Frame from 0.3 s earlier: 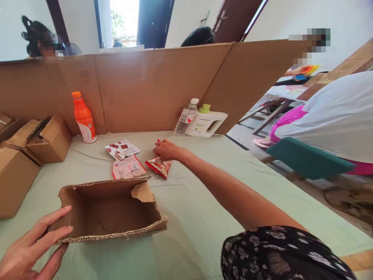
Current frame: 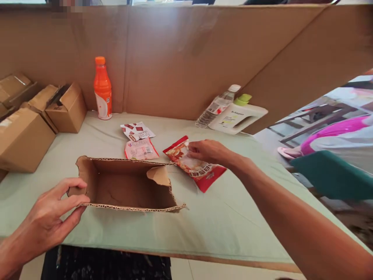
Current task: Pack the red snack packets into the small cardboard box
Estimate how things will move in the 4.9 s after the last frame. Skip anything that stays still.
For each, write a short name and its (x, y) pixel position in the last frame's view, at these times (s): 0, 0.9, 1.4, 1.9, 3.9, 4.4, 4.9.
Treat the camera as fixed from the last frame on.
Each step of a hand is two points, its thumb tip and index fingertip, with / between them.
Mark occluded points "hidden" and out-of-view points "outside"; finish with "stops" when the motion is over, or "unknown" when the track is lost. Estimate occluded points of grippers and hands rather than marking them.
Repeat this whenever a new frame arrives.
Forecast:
small open cardboard box: (127, 185) (127, 185) (127, 186) (124, 195) hidden hidden (131, 192)
red snack packet: (194, 164) (200, 182) stops
pink and white snack packet: (141, 149) (141, 149) (141, 149) (141, 149) (144, 136) (141, 194) (117, 186)
white and brown snack packet: (138, 131) (131, 125) (155, 94) hidden hidden (136, 200) (136, 200)
right hand: (188, 153)/(191, 156) (140, 136)/(133, 133) (183, 121)/(177, 120) unknown

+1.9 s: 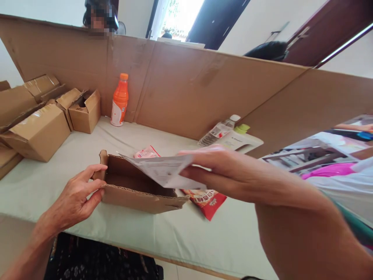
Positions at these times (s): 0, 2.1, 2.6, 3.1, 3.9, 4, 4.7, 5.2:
small open cardboard box: (139, 187) hidden hidden (150, 192) (140, 184) (149, 187) (149, 194) (144, 194)
red snack packet: (207, 200) (207, 200) (207, 200) (207, 200) (207, 200) (207, 182) (133, 174) (125, 175)
pink and white snack packet: (147, 153) (154, 143) (158, 185) (127, 183) (136, 189) stops

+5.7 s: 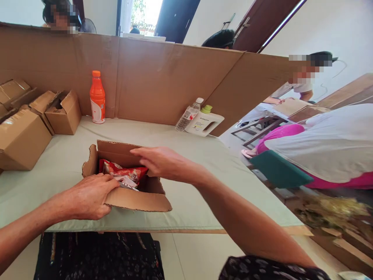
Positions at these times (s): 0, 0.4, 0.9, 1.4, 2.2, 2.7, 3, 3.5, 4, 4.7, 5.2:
small open cardboard box: (125, 177) (129, 174) (132, 174) (131, 167) (91, 167) (42, 140) (45, 139) stops
left hand: (103, 205)/(117, 193) (100, 191)/(118, 190) (90, 193)/(79, 167) (95, 177)/(88, 156) (81, 200)/(80, 184) (51, 156)/(43, 146) (54, 169)/(38, 155) (88, 171)/(86, 161) (92, 192)/(92, 177) (105, 162)/(104, 152) (112, 177)/(112, 164)
right hand: (141, 161)/(128, 156) (151, 165)/(148, 170) (158, 168)/(147, 166) (158, 166)/(151, 151) (126, 163)/(124, 147) (70, 168)/(66, 163) (65, 171)/(64, 162) (77, 271)/(74, 250) (152, 190)/(153, 177) (169, 210)/(164, 196) (169, 214)/(165, 199)

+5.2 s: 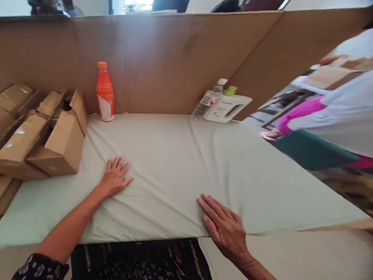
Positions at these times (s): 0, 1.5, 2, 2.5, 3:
small open cardboard box: (57, 145) (57, 145) (49, 166) (45, 164) (52, 161)
left hand: (131, 178)/(129, 164) (104, 161)/(100, 154) (101, 160)/(95, 154) (103, 163)/(101, 161) (99, 161)/(95, 158)

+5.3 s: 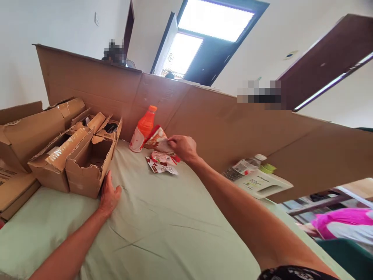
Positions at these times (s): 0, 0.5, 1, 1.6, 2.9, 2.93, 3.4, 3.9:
red snack packet: (159, 140) (168, 147) stops
left hand: (118, 187)/(112, 170) (118, 190)/(112, 174) (119, 190)/(114, 176) (117, 190)/(114, 175) (118, 191)/(117, 178) (119, 191)/(117, 178) (118, 190)/(117, 178) (119, 185)/(118, 174)
right hand: (170, 143)/(166, 144) (118, 125)/(114, 126) unknown

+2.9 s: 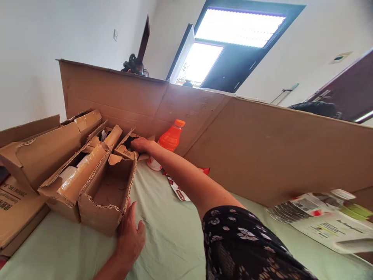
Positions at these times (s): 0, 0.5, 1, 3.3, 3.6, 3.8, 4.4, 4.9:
white and orange snack packets: hidden (135, 137) hidden (200, 194) stops
purple tissue pack: hidden hidden hidden (63, 164) (240, 166) (279, 181) (234, 199) (234, 199)
purple tissue pack: hidden hidden hidden hidden hidden hidden (87, 158) (85, 167)
left hand: (137, 221)/(134, 202) (136, 219)/(134, 202) (137, 213)/(136, 198) (141, 210)/(133, 195) (137, 210)/(131, 189) (137, 209)/(130, 189) (137, 219)/(133, 196) (140, 223)/(134, 201)
right hand: (129, 152)/(129, 147) (143, 129)/(136, 130) unknown

